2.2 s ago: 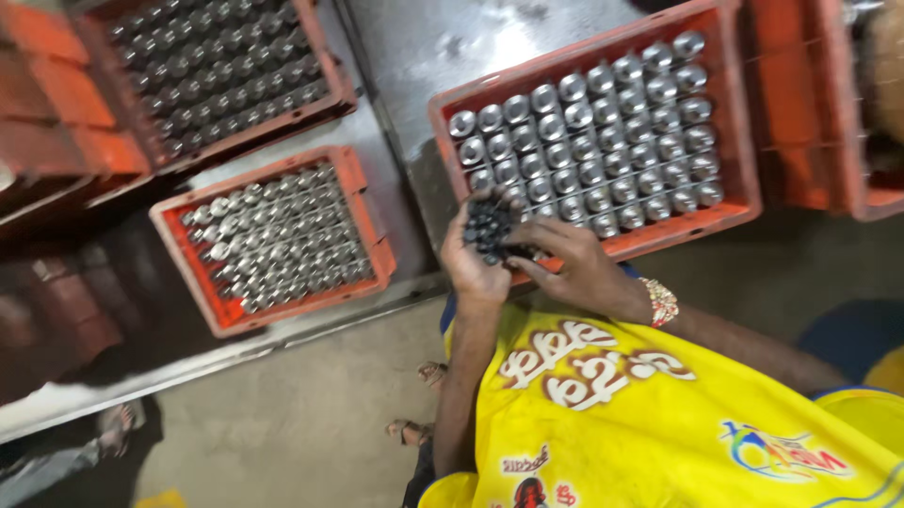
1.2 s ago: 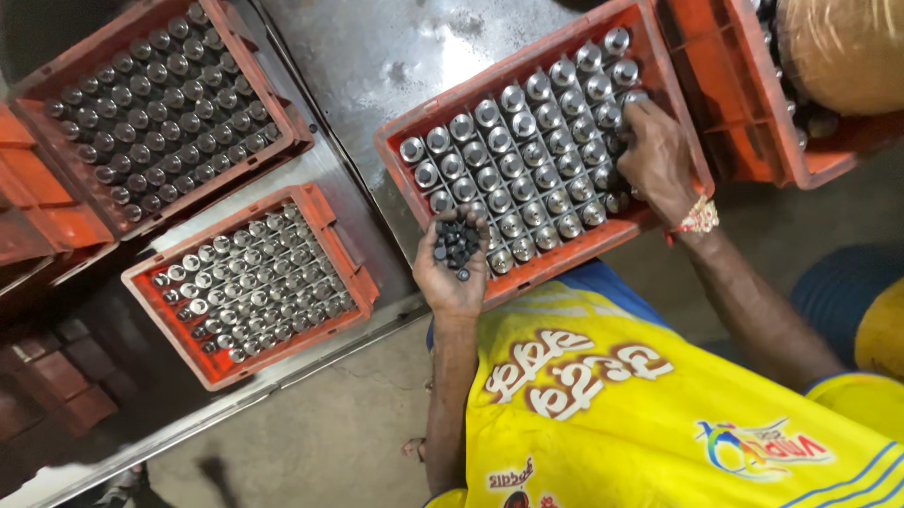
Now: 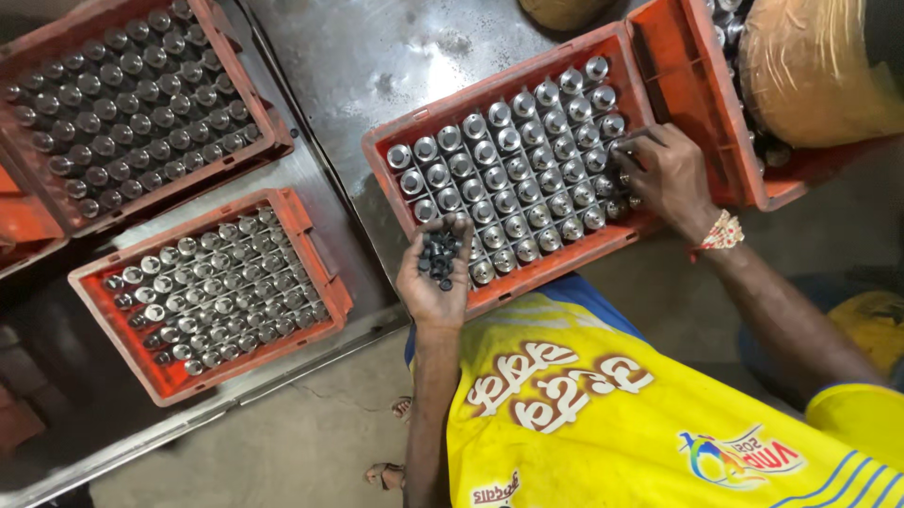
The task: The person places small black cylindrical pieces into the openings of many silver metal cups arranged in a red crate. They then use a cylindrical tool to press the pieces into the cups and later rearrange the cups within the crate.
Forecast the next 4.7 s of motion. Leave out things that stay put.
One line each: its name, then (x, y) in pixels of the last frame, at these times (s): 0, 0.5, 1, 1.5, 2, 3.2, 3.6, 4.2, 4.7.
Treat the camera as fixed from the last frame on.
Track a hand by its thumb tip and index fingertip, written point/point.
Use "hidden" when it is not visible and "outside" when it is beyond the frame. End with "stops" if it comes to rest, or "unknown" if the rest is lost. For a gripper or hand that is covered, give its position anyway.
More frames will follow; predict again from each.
bunch of small black cylindrical pieces: (438, 257) (440, 259) (422, 270) (386, 293) (381, 280) (388, 278) (401, 279) stops
left hand: (418, 240)/(433, 227) (417, 242)/(434, 232) (397, 262)/(415, 243) (358, 283)/(373, 269) (354, 269)/(368, 259) (365, 268)/(381, 249) (376, 267)/(394, 240) (389, 268)/(405, 245) (387, 261)/(401, 240)
right hand: (616, 152)/(624, 145) (632, 165)/(633, 158) (448, 325)/(436, 309) (446, 300)/(434, 289) (481, 284)/(462, 274) (485, 250)/(474, 247) (450, 263)/(441, 245) (443, 290)/(432, 277) (516, 262)/(507, 245)

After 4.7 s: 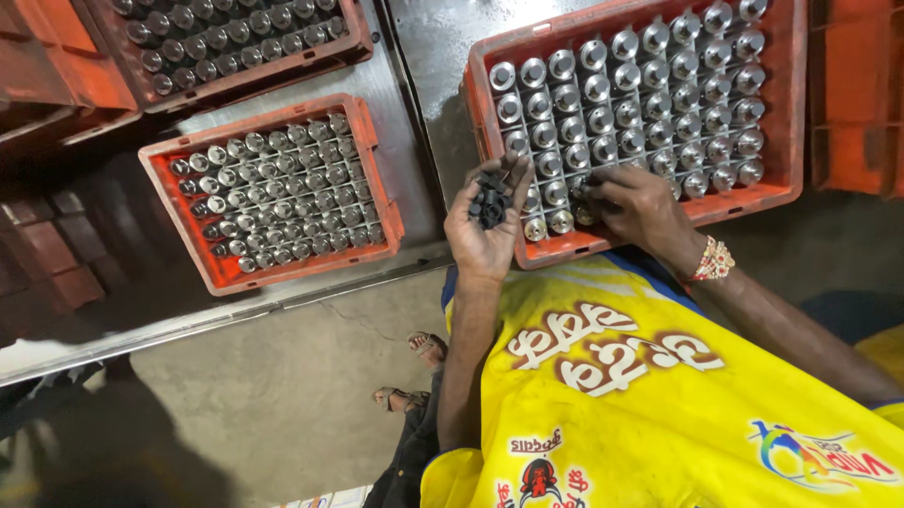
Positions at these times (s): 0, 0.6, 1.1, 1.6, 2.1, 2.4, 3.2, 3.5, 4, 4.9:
bunch of small black cylindrical pieces: (489, 200) (507, 213) (507, 205) (508, 204) (511, 211) (522, 215) (531, 217) (531, 216) (521, 206) (531, 205)
left hand: (473, 184)/(493, 164) (490, 185)/(507, 172) (491, 183)/(523, 172) (494, 179)/(527, 171) (493, 177)/(517, 167) (507, 175)/(536, 160) (525, 175)/(570, 165) (522, 175)/(567, 165) (506, 175)/(546, 161) (519, 176)/(552, 172)
right hand: (601, 212)/(596, 193) (517, 197)/(512, 174) (617, 190)/(621, 174) (624, 181)/(612, 175) (547, 203)/(532, 183) (557, 205)/(545, 188) (652, 176)/(671, 160) (639, 196)/(647, 187) (552, 241)/(548, 212) (677, 166)/(678, 162)

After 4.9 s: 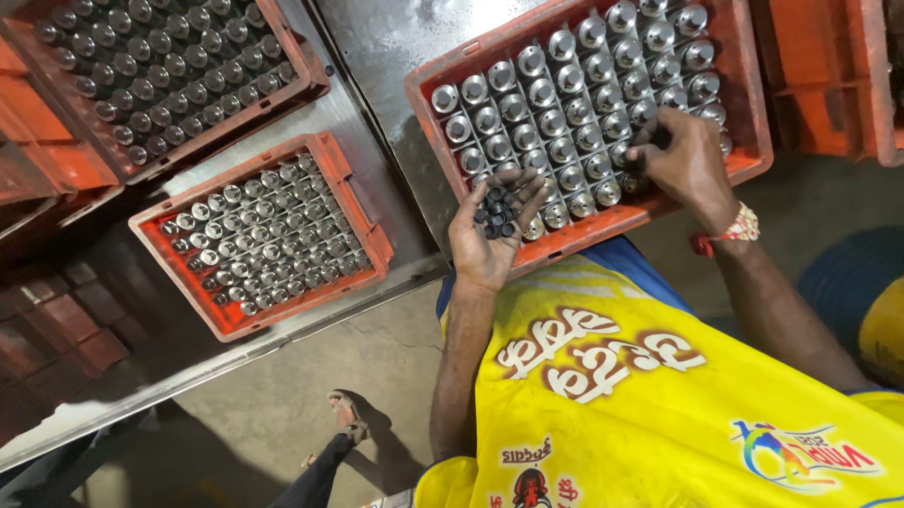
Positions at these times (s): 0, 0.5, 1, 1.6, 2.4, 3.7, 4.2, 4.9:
left hand: (480, 186)/(512, 177) (471, 190)/(504, 172) (476, 183)/(506, 173) (474, 180)/(504, 172) (483, 185)/(513, 166) (502, 183)/(526, 164) (495, 188)/(528, 169) (490, 184)/(522, 165)
right hand: (641, 148)/(641, 144) (511, 240)/(511, 221) (675, 129)/(671, 121) (667, 145)/(674, 144) (531, 218)/(536, 194) (546, 207)/(540, 187) (624, 155)/(627, 136) (718, 138)/(721, 128)

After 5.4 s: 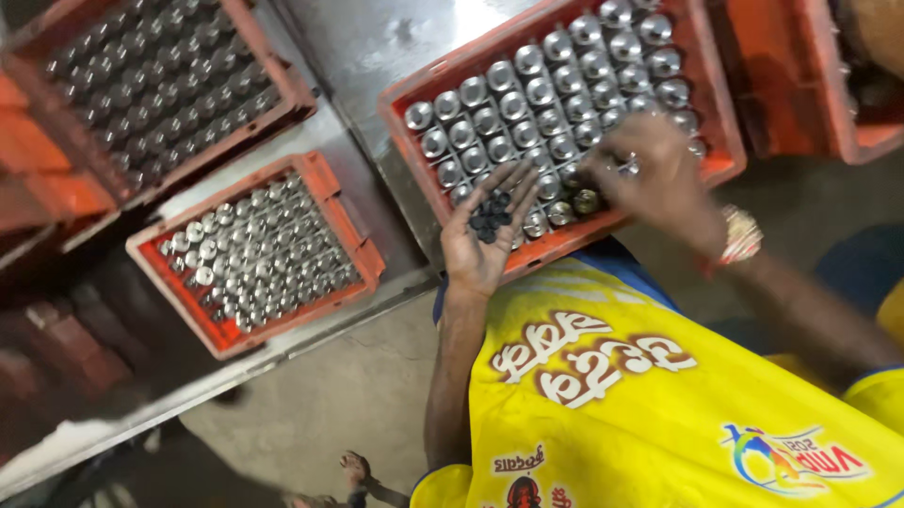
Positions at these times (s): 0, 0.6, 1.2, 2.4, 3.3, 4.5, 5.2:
bunch of small black cylindrical pieces: (490, 216) (472, 229) (442, 232) (450, 230) (439, 226) (466, 228) (462, 215)
left hand: (475, 193)/(508, 168) (454, 208)/(484, 179) (422, 212)/(448, 185) (430, 211)/(457, 179) (419, 206)/(444, 179) (447, 212)/(473, 193) (444, 193)/(472, 178)
right hand: (585, 163)/(600, 151) (500, 254)/(488, 230) (498, 261)/(489, 242) (470, 251)/(460, 234) (548, 256)/(539, 248) (509, 239)/(501, 231) (534, 241)/(534, 219)

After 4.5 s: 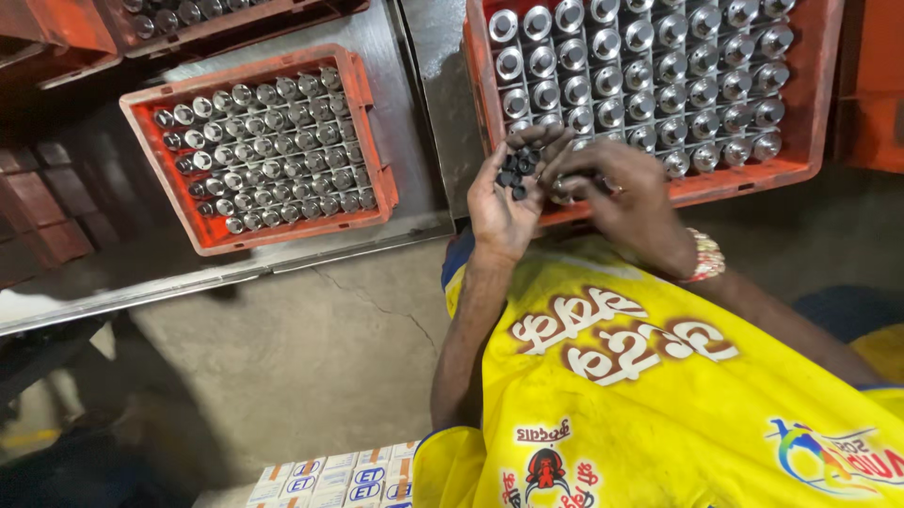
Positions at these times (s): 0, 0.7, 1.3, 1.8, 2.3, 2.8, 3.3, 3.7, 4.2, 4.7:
bunch of small black cylindrical pieces: (517, 169) (516, 153) (505, 159) (518, 159) (535, 154) (532, 153) (539, 163) (545, 163) (541, 161) (548, 175)
left hand: (501, 147)/(535, 132) (504, 125)/(539, 115) (489, 136)/(521, 124) (506, 135)/(545, 116) (525, 130)/(562, 127) (519, 131)/(556, 127) (531, 133)/(572, 120) (540, 134)/(584, 124) (536, 130)/(581, 122) (543, 147)/(582, 134)
right hand: (568, 187)/(565, 175) (582, 201)/(588, 178) (564, 202)/(565, 184) (545, 191)/(532, 181) (622, 182)/(631, 169) (628, 190)/(629, 170) (587, 162)/(574, 144) (661, 175)/(657, 161) (660, 181)/(671, 174) (595, 172)/(587, 159)

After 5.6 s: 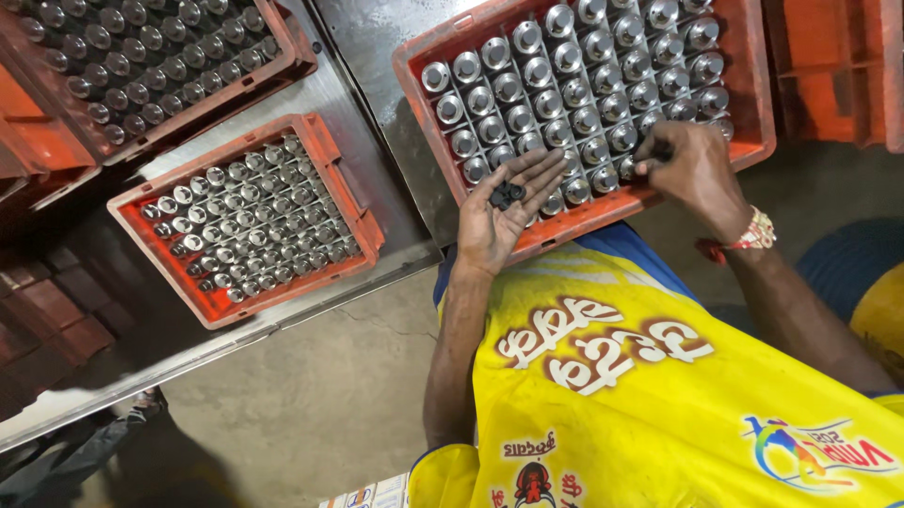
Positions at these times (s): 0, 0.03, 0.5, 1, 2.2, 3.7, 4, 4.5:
left hand: (501, 168)/(540, 155) (501, 168)/(541, 155) (498, 163)/(531, 149) (511, 174)/(544, 160) (510, 169)/(546, 165) (509, 170)/(547, 156) (517, 170)/(557, 158) (517, 175)/(555, 167)
right hand: (644, 168)/(646, 156) (644, 165)/(647, 154) (545, 199)/(542, 176) (549, 200)/(547, 185) (677, 154)/(680, 144) (686, 156)/(693, 152) (664, 141)/(673, 131) (586, 195)/(591, 182)

